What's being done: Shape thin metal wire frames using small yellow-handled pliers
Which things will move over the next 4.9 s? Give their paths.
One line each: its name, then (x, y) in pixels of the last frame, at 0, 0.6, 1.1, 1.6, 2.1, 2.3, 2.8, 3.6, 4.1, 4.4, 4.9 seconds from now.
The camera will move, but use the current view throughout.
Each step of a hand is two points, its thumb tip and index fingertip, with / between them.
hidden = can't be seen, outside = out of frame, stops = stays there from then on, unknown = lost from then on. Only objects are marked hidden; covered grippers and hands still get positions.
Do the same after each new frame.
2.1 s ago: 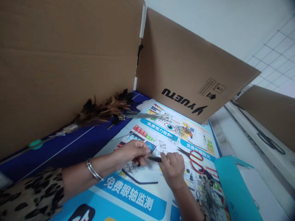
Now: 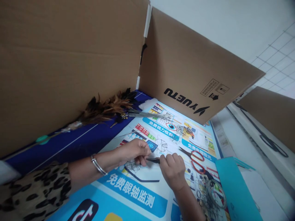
small yellow-handled pliers: (157, 160) (156, 162) (156, 166) (158, 170) (159, 156) (160, 156) (158, 160) (157, 160) (156, 161) (156, 161) (153, 161)
thin metal wire frame: (146, 158) (146, 156) (145, 161) (148, 166) (148, 149) (147, 149) (146, 156) stops
left hand: (153, 150)/(148, 156) (152, 151)/(150, 156) (150, 157)/(149, 162) (151, 161)/(149, 168) (149, 146)/(148, 149) (150, 144)/(148, 148) (152, 147)/(148, 153) (154, 150)/(149, 155) (155, 151)/(150, 157) (154, 151)/(150, 157) (151, 150)/(148, 154)
right hand: (162, 159)/(162, 158) (154, 164)/(161, 166) (153, 171)/(160, 175) (154, 176)/(160, 180) (158, 158)/(162, 154) (160, 157)/(164, 154) (160, 160)/(162, 154) (158, 161)/(161, 156) (159, 161)/(161, 157) (159, 161)/(160, 156) (153, 163)/(158, 164)

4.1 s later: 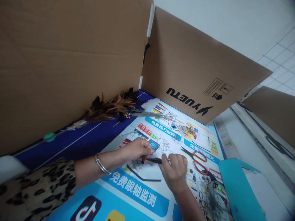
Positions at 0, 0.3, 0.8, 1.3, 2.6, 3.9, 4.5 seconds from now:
thin metal wire frame: (147, 157) (146, 157) (146, 155) (147, 157) (151, 139) hidden hidden
left hand: (157, 150)/(152, 156) (157, 151)/(152, 157) (153, 149)/(150, 154) (152, 152)/(152, 156) (149, 138)/(148, 142) (135, 156)/(136, 157) (142, 153)/(143, 158)
right hand: (162, 160)/(163, 156) (162, 161)/(163, 156) (156, 163)/(160, 163) (153, 166)/(159, 168) (153, 163)/(158, 166) (155, 161)/(159, 165) (153, 162)/(156, 158)

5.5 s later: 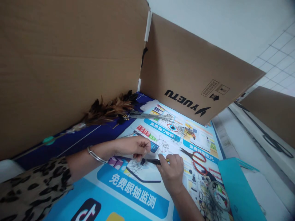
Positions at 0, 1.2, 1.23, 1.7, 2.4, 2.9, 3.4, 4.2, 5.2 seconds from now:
small yellow-handled pliers: (156, 161) (163, 158) (163, 158) (162, 159) (159, 160) (157, 163) (157, 168) (158, 159) (154, 163)
thin metal wire frame: (145, 157) (152, 155) (152, 155) (151, 155) (148, 155) (147, 158) (149, 165) (147, 154) (144, 159)
left hand: (150, 153)/(149, 153) (154, 149)/(153, 152) (154, 149)/(153, 152) (154, 150)/(153, 153) (155, 150)/(152, 154) (151, 154)/(151, 158) (151, 163)/(153, 167) (151, 147)/(148, 152) (155, 152)/(150, 158)
right hand: (158, 162)/(160, 155) (164, 158)/(166, 152) (164, 158)/(166, 152) (166, 158)/(166, 153) (161, 161)/(166, 163) (155, 166)/(161, 165) (154, 173)/(160, 175) (160, 161)/(164, 163) (159, 162)/(160, 161)

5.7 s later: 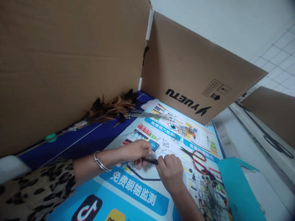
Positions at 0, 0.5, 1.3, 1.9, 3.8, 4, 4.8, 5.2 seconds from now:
small yellow-handled pliers: (154, 161) (154, 161) (154, 164) (155, 165) (155, 158) (156, 157) (158, 155) (159, 156)
thin metal wire frame: hidden hidden hidden hidden (144, 164) (144, 164) (146, 154) (150, 150)
left hand: (156, 151)/(151, 156) (154, 150)/(150, 155) (152, 154)/(152, 156) (151, 156)/(151, 158) (139, 168)/(139, 171) (142, 164)/(141, 168) (147, 158)/(147, 159) (147, 150)/(151, 152)
right hand: (159, 161)/(160, 160) (159, 162)/(161, 165) (153, 167)/(157, 170) (151, 169)/(157, 175) (154, 161)/(159, 166) (155, 161)/(159, 165) (157, 158)/(161, 164) (162, 158)/(164, 161)

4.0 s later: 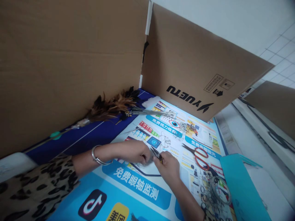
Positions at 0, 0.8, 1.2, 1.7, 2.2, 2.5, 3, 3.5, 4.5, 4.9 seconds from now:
thin metal wire frame: (146, 160) (148, 151) (151, 147) (149, 148) (149, 149) (151, 147) (150, 149) (150, 150) (150, 150) (149, 152)
left hand: (144, 161)/(143, 164) (149, 155)/(149, 156) (149, 147)/(153, 148) (146, 148)/(148, 151) (147, 151)/(149, 153) (153, 146)/(151, 148) (153, 143)/(151, 149) (153, 145)/(150, 150) (155, 144)/(153, 147) (154, 149)/(151, 153)
right hand: (157, 157)/(161, 162) (159, 155)/(163, 161) (164, 155)/(166, 157) (162, 156)/(164, 157) (162, 156)/(164, 158) (162, 156)/(165, 158) (162, 156)/(166, 158) (161, 156)/(165, 157) (161, 157)/(164, 159) (156, 162)/(162, 165)

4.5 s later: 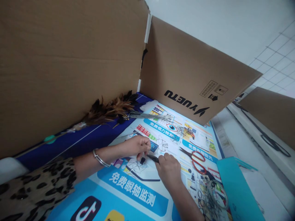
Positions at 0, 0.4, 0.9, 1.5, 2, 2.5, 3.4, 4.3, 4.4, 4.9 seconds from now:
small yellow-handled pliers: (155, 159) (155, 164) (154, 166) (158, 156) (155, 159) (155, 158) (154, 158) (154, 160) (153, 161) (153, 164)
thin metal wire frame: (147, 153) (146, 156) (145, 160) (149, 149) (146, 154) (145, 154) (145, 154) (148, 154) (148, 154) (147, 158)
left hand: (152, 148)/(150, 151) (150, 153)/(148, 156) (150, 157)/(148, 162) (151, 147)/(148, 150) (151, 147)/(150, 151) (152, 148)/(150, 151) (152, 148)/(150, 152) (152, 149)/(151, 154) (151, 151)/(151, 155) (151, 155)/(151, 157)
right hand: (157, 161)/(161, 163) (152, 166)/(158, 170) (152, 172)/(158, 178) (158, 159)/(162, 163) (158, 161)/(162, 160) (157, 160)/(161, 159) (158, 160)/(161, 160) (153, 164)/(158, 166) (152, 164)/(157, 167) (150, 168)/(156, 174)

